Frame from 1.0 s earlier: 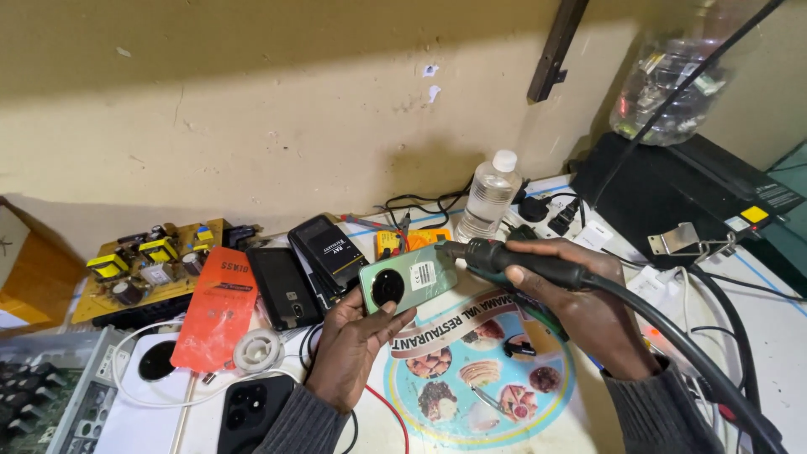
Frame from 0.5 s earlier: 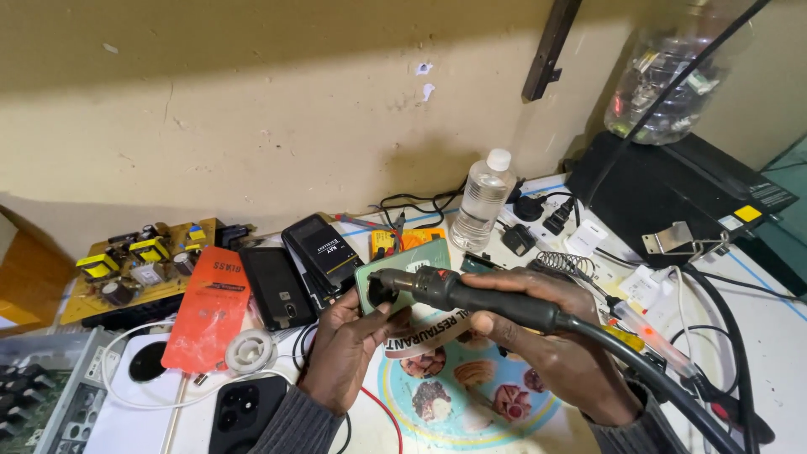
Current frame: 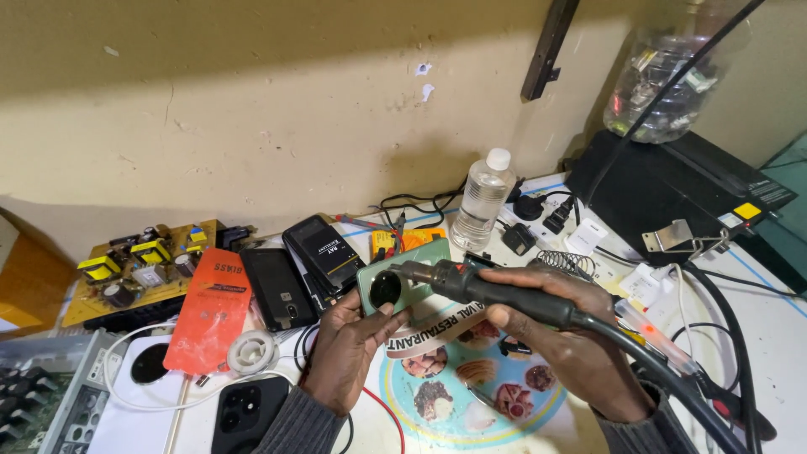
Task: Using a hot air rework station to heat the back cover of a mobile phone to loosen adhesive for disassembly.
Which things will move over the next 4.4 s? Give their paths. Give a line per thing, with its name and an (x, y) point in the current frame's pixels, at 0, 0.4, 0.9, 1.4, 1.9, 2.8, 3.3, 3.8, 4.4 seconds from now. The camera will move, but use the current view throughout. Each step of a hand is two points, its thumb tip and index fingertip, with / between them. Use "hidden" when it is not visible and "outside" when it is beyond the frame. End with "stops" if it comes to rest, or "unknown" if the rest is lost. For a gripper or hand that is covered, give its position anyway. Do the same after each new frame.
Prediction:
black hot air gun: (492, 294) (532, 268) (492, 298) (510, 285) (523, 277) (532, 278) (482, 309) (527, 279) (503, 296)
left hand: (394, 307)/(396, 275) (396, 306)/(395, 271) (397, 309)/(396, 275) (399, 316)/(397, 276) stops
right hand: (490, 311)/(484, 274) (530, 278)/(528, 253) (497, 313)/(489, 279) (509, 301)/(503, 270) (524, 289)/(522, 261) (531, 289)/(531, 262) (489, 325)/(485, 291) (522, 289)/(522, 262) (507, 310)/(501, 277)

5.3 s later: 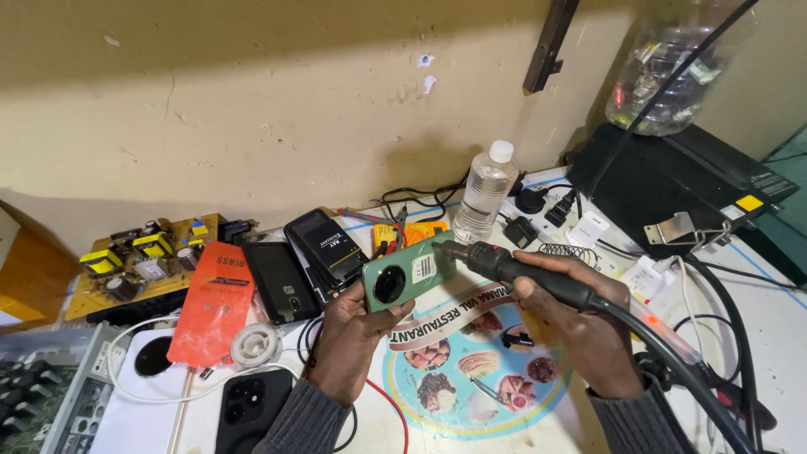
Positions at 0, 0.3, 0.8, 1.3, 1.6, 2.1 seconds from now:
green smartphone with round camera: (410, 271) (410, 271) (410, 270) (405, 273) (407, 272) (434, 302)
black hot air gun: (521, 274) (533, 269) (536, 269) (518, 295) (499, 308) (544, 281)
left hand: (403, 309)/(400, 268) (403, 306)/(400, 266) (393, 293)/(399, 268) (368, 273)/(368, 262) (371, 273)/(391, 261) (386, 329)/(390, 281)
right hand: (518, 285)/(518, 256) (529, 279)/(532, 251) (534, 277)/(537, 253) (517, 299)/(514, 279) (501, 319)/(490, 291) (541, 288)/(539, 267)

